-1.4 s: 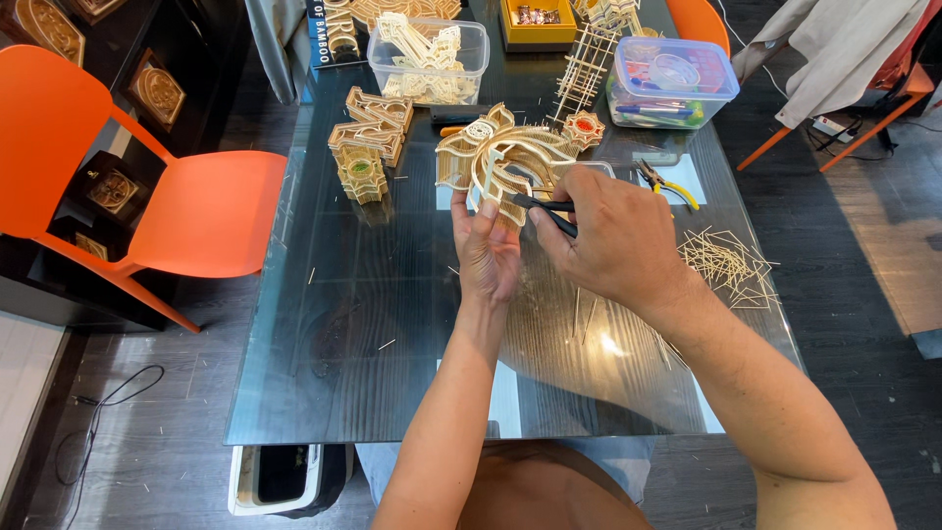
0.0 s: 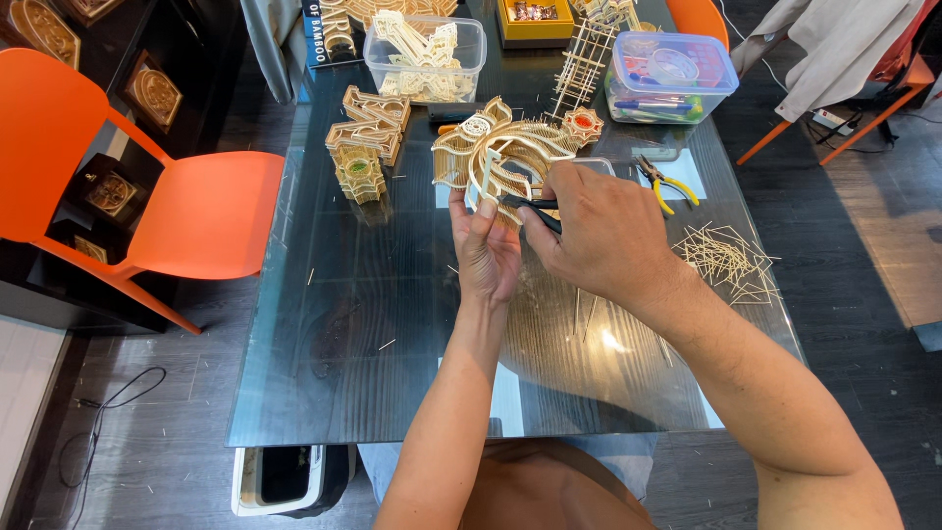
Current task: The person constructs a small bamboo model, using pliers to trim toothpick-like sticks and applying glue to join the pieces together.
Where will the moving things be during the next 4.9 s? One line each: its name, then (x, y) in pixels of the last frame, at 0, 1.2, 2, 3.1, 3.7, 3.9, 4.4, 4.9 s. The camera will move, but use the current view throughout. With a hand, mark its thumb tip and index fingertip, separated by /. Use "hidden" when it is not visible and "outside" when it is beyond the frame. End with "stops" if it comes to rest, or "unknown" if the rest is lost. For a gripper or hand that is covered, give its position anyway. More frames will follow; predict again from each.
flower-shaped bamboo model: (500, 156) (498, 156) (498, 156) (487, 164) (479, 155) (474, 157) stops
black-handled cutting pliers: (534, 209) (533, 211) (532, 207) (540, 142) (600, 220) (551, 264) (581, 200) (554, 176)
small white bracket piece: hidden hidden hidden hidden (559, 250) (533, 296) (518, 297) (518, 297)
left hand: (490, 198)/(461, 174) (492, 199)/(462, 173) (492, 200)/(461, 176) (499, 200)/(467, 173) (450, 193)/(443, 168) (466, 190)/(435, 171) (521, 197)/(438, 176) (537, 204)/(453, 186)
right hand: (526, 213)/(552, 199) (527, 214)/(553, 199) (525, 206)/(552, 196) (513, 147)/(516, 132) (576, 225)/(580, 217) (539, 273)/(533, 265) (566, 198)/(572, 191) (543, 176)/(557, 165)

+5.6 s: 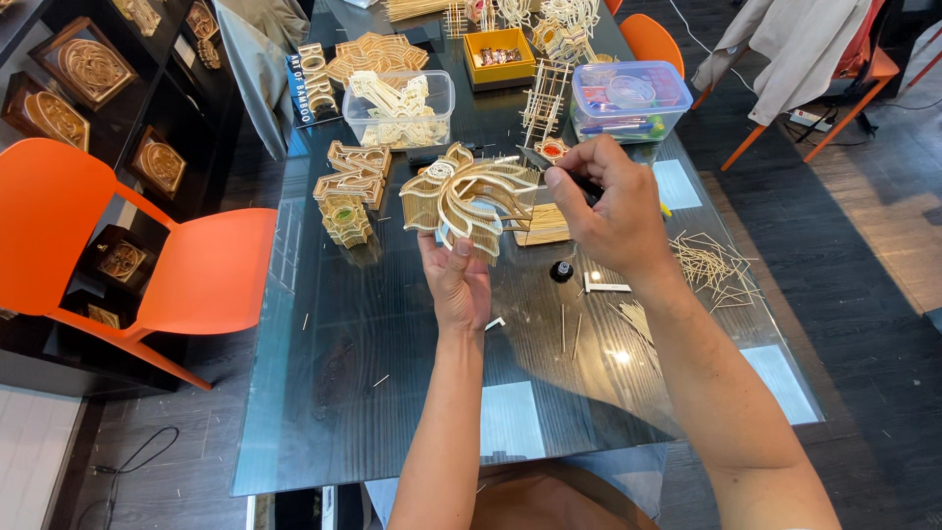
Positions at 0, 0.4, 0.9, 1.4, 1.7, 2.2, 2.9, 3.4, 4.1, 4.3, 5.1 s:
flower-shaped bamboo model: (465, 197) (472, 205) (470, 213) (470, 212) (470, 212) (484, 206) (472, 206) (471, 207) (468, 207) (467, 207) (484, 207)
black-handled cutting pliers: (562, 172) (539, 185) (501, 187) (497, 190) (500, 186) (524, 153) (503, 204) (500, 205) (494, 208) (493, 209) (603, 161)
left hand: (469, 236)/(430, 210) (461, 241)/(447, 208) (443, 242)/(452, 211) (442, 241)/(458, 214) (443, 239)/(460, 212) (446, 242)/(460, 210) (448, 240)/(456, 212) (449, 241)/(455, 210) (449, 240)/(454, 210) (449, 240)/(455, 210) (429, 238)/(454, 211)
right hand: (552, 170)/(560, 164) (518, 187)/(524, 180) (477, 186)/(481, 188) (475, 188)/(480, 189) (479, 189)/(483, 190) (512, 152)/(531, 151) (492, 203)/(511, 194) (490, 206)/(509, 196) (487, 213)/(504, 201) (487, 214)/(504, 200) (560, 167)/(569, 143)

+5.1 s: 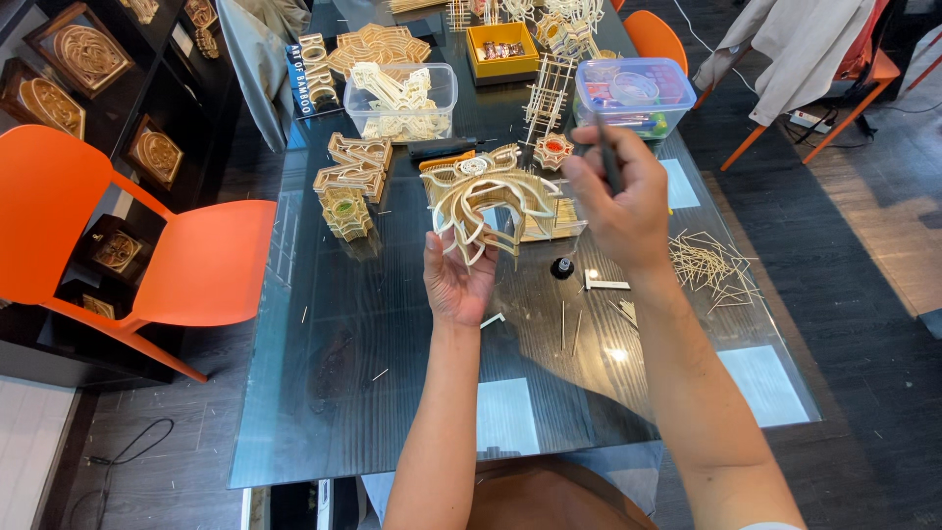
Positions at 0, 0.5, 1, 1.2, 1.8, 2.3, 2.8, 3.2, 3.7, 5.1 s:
flower-shaped bamboo model: (486, 202) (502, 209) (510, 212) (512, 209) (512, 212) (521, 213) (522, 215) (517, 215) (497, 232) (486, 245)
black-handled cutting pliers: (608, 158) (586, 221) (596, 220) (595, 216) (618, 217) (604, 224) (590, 233) (592, 234) (601, 225) (548, 245)
left hand: (430, 232)/(455, 206) (433, 234)/(464, 211) (470, 236)/(470, 203) (476, 235)/(474, 202) (534, 249)/(485, 202) (556, 256)/(510, 203) (555, 258)/(510, 203) (551, 253)/(501, 201) (521, 255)/(478, 207) (507, 267)/(472, 222)
right hand: (564, 163)/(574, 139) (576, 209)/(568, 217) (584, 211)/(575, 212) (584, 209)/(575, 210) (594, 206)/(594, 207) (573, 221)/(573, 212) (563, 228)/(561, 219) (563, 232)/(561, 223) (575, 223)/(572, 219) (540, 254)/(547, 240)

